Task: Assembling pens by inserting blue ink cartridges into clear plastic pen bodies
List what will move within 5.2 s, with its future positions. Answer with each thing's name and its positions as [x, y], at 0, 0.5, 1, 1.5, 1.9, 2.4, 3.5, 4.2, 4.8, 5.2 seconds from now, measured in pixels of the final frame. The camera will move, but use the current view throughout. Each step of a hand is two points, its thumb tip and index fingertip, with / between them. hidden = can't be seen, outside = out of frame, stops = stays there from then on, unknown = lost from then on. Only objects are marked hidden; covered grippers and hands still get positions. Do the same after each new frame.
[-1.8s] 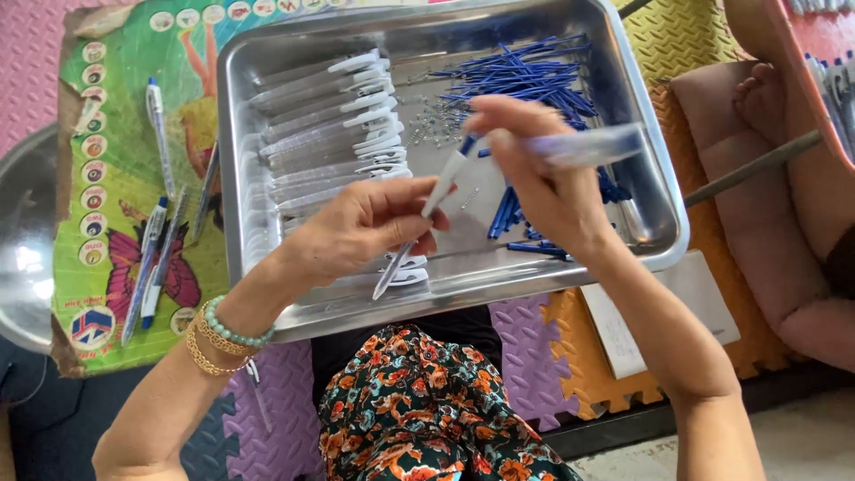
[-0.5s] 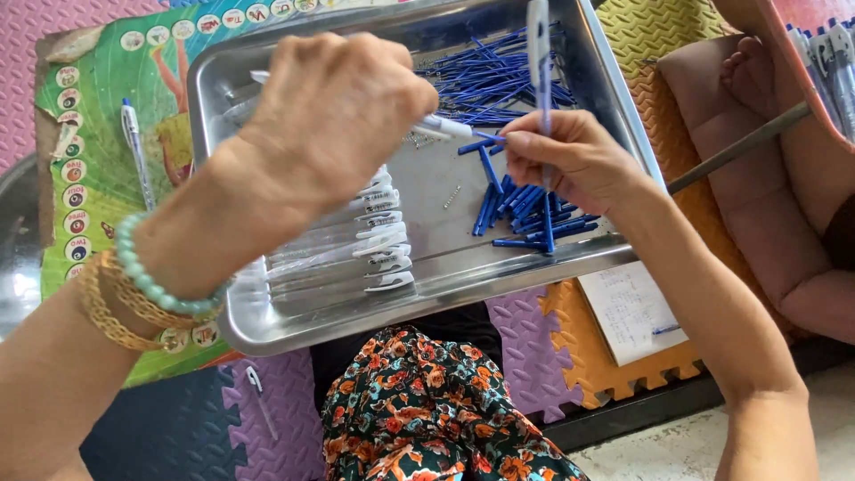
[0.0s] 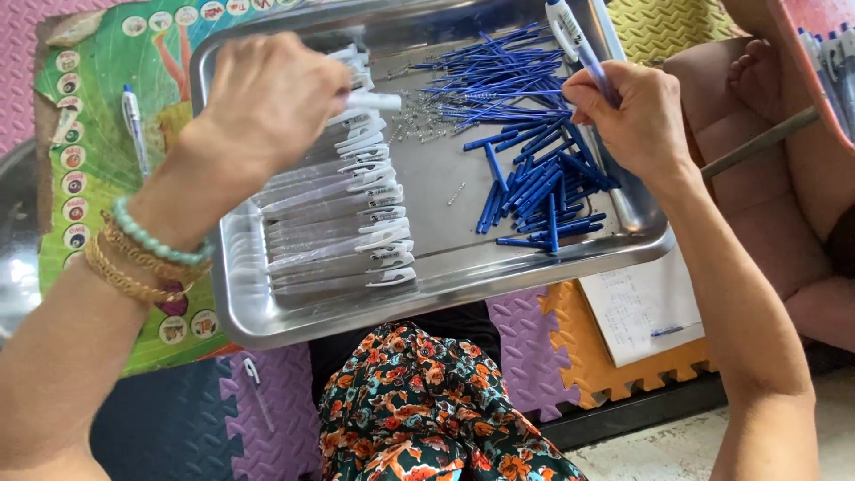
white and clear pen with blue button: [585, 56] [536, 74] [592, 45] [604, 67] [655, 44] [550, 162] [511, 173] [488, 286] [609, 72] [574, 116]
clear pen body with white clip: [122, 279] [122, 279] [127, 279] [131, 278] [104, 258] [305, 222] [368, 223] [392, 216] [412, 273] [390, 206]
left hand: [340, 106]/[323, 98] [432, 150]/[435, 119] [241, 86]/[237, 80] [149, 257]/[144, 235] [129, 251]/[123, 222] [317, 224]/[331, 167] [379, 228]/[394, 182] [411, 215]/[417, 169] [427, 273]/[461, 200] [390, 202]/[429, 177]
right hand: [567, 87]/[566, 93] [522, 107]/[521, 106] [584, 72]/[595, 53] [580, 94]/[574, 86] [610, 75]/[578, 107] [427, 193]/[427, 178] [405, 199]/[404, 183] [430, 215]/[427, 221] [581, 67]/[557, 94] [579, 139]/[582, 131]

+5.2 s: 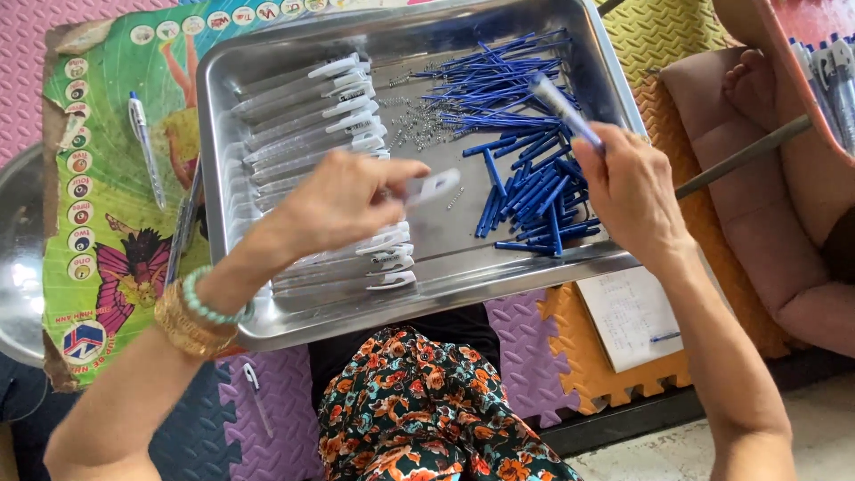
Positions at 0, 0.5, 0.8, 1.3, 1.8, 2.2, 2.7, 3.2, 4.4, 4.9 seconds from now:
white and clear pen with blue button: [574, 120] [529, 74] [578, 66] [507, 99] [579, 57] [594, 73] [652, 59] [573, 153] [527, 171] [479, 293]
clear pen body with white clip: [394, 207] [372, 96] [337, 107] hidden hidden hidden hidden hidden hidden hidden
clear pen body with white clip: [146, 147] [146, 147] [146, 147] [146, 147] [146, 147] [146, 147] [165, 142] [305, 191] [394, 214] [399, 217]
thin blue ink cartridge: hidden [486, 133] [499, 106] hidden hidden hidden hidden hidden hidden hidden
blue plastic plunger tube: hidden hidden hidden hidden hidden hidden hidden [308, 104] [405, 137] [416, 136]
left hand: [393, 204]/[432, 180] [399, 113]/[404, 116] [315, 90]/[311, 118] [438, 173]/[433, 151] [267, 68]/[270, 37] [195, 196]/[188, 184] [164, 168]/[165, 171] [330, 218]/[330, 152] [407, 240]/[407, 181] [415, 234]/[414, 185]
right hand: [579, 143]/[582, 135] [511, 139]/[498, 144] [552, 104]/[552, 115] [502, 133]/[502, 131] [576, 82]/[579, 66] [580, 94]/[575, 90] [626, 72]/[589, 109] [461, 183]/[453, 177] [419, 197]/[419, 182] [433, 195]/[431, 195]

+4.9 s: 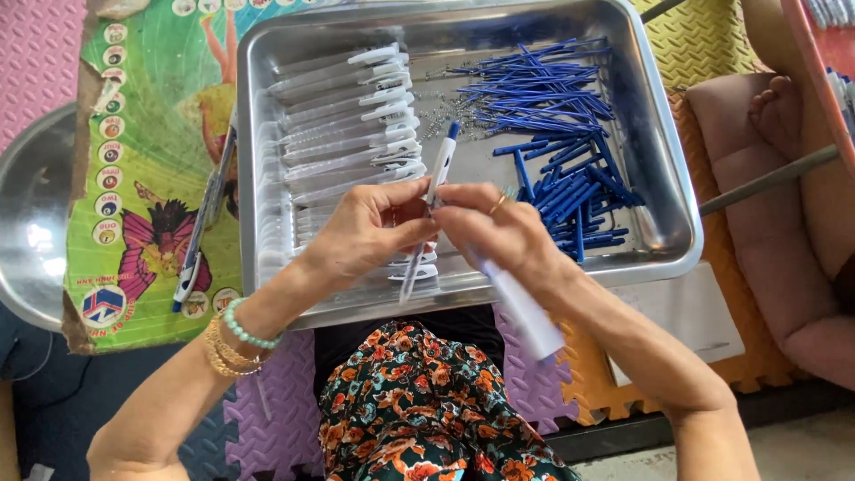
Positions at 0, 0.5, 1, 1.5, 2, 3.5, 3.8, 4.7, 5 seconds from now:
white and clear pen with blue button: [508, 291] [584, 79] [614, 114] [659, 55] [623, 57] [589, 105] [534, 96] [568, 202] [563, 222]
clear pen body with white clip: [430, 210] [445, 226] [424, 205] [383, 112] [371, 80] [338, 146] stops
clear pen body with white clip: [224, 163] [224, 163] [224, 163] [224, 163] hidden [237, 187] [419, 236] [430, 211] [431, 210]
blue plastic plunger tube: [453, 131] [513, 166] hidden hidden hidden hidden hidden hidden hidden
left hand: [444, 228]/[445, 181] [448, 246]/[471, 199] [420, 216]/[453, 187] [359, 116]/[381, 117] [382, 94]/[376, 102] [286, 191]/[291, 155] [430, 239]/[450, 212] [438, 238]/[441, 184] [441, 230]/[440, 180]
right hand: [470, 191]/[469, 190] [523, 133]/[519, 153] [612, 149]/[609, 131] [627, 75]/[619, 87] [606, 67]/[599, 82] [512, 157]/[488, 144] [469, 160]/[455, 157] [457, 202]/[461, 187] [439, 195]/[453, 198]

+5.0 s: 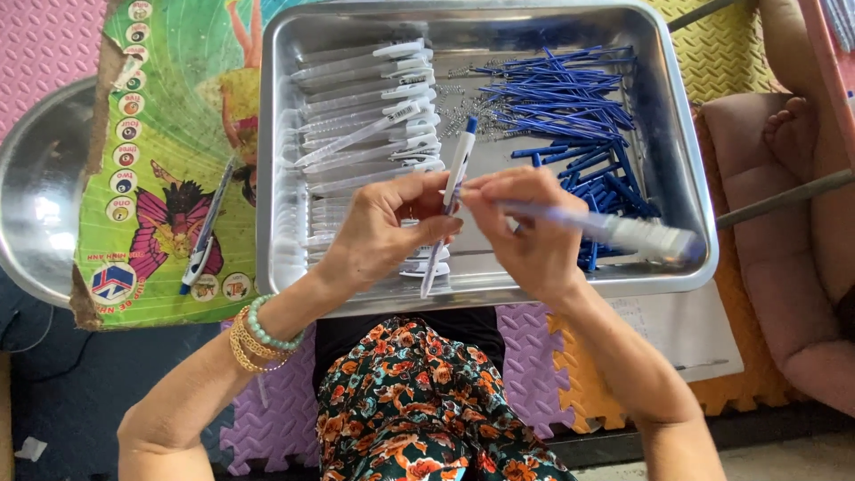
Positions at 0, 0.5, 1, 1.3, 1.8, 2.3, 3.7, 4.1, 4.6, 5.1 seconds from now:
white and clear pen with blue button: [588, 224] [594, 230] [644, 220] [601, 167] [667, 100] [641, 110] [625, 63] [555, 127] [499, 130] [600, 80]
clear pen body with white clip: [449, 206] [450, 212] [464, 231] [447, 247] [420, 261] [424, 194] hidden hidden hidden hidden
clear pen body with white clip: [207, 228] [207, 228] [207, 228] [207, 228] [207, 228] [207, 228] hidden [207, 232] [255, 131] [485, 179]
left hand: [459, 225]/[461, 175] [468, 227]/[471, 179] [472, 241]/[495, 190] [458, 261]/[492, 223] [428, 273]/[468, 220] [432, 203]/[467, 155] [359, 113]/[369, 84] [229, 209]/[220, 168] [288, 138]/[248, 120] [422, 266]/[448, 177]
right hand: [462, 190]/[477, 194] [482, 200]/[493, 201] [559, 188]/[557, 200] [522, 177]/[514, 182] [605, 119]/[589, 151] [606, 131]/[602, 100] [612, 76]/[608, 67] [548, 139]/[550, 133] [463, 175]/[425, 159] [544, 117]/[524, 134]

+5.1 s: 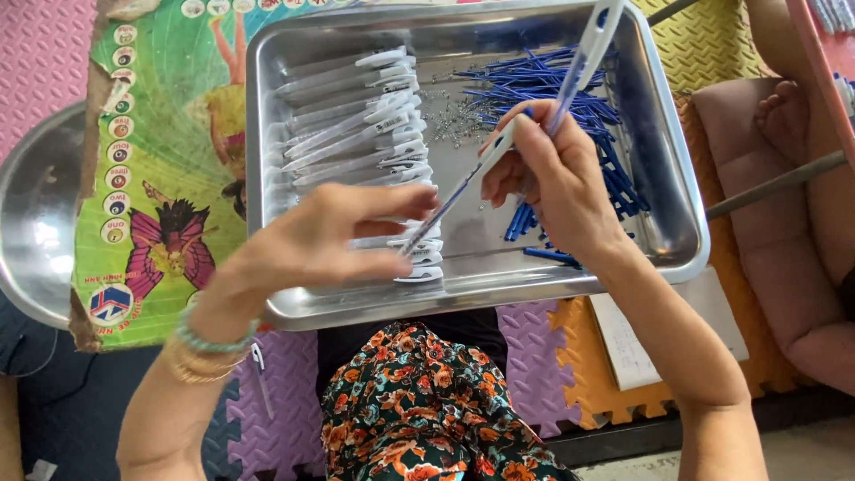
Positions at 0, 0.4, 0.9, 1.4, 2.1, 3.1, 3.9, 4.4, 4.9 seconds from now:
white and clear pen with blue button: [572, 83] [590, 108] [587, 180] [582, 180] [528, 283] [674, 70] [556, 86] [521, 122] [534, 110]
clear pen body with white clip: [461, 187] [437, 200] [439, 201] [443, 199] [454, 206] [420, 234] [424, 83] [328, 134] hidden
left hand: [408, 275]/[430, 185] [439, 217]/[458, 169] [444, 209]/[460, 175] [451, 209]/[459, 168] [471, 209]/[475, 176] [439, 234]/[466, 210] [411, 82]/[425, 91] [341, 129]/[350, 96] [449, 131]/[445, 118]
right hand: [520, 122]/[502, 139] [565, 128]/[494, 143] [471, 190]/[480, 174] [472, 187]/[478, 175] [469, 203]/[476, 205] [641, 93]/[636, 125] [559, 109]/[572, 111] [542, 140]/[551, 130] [552, 132]/[555, 131]

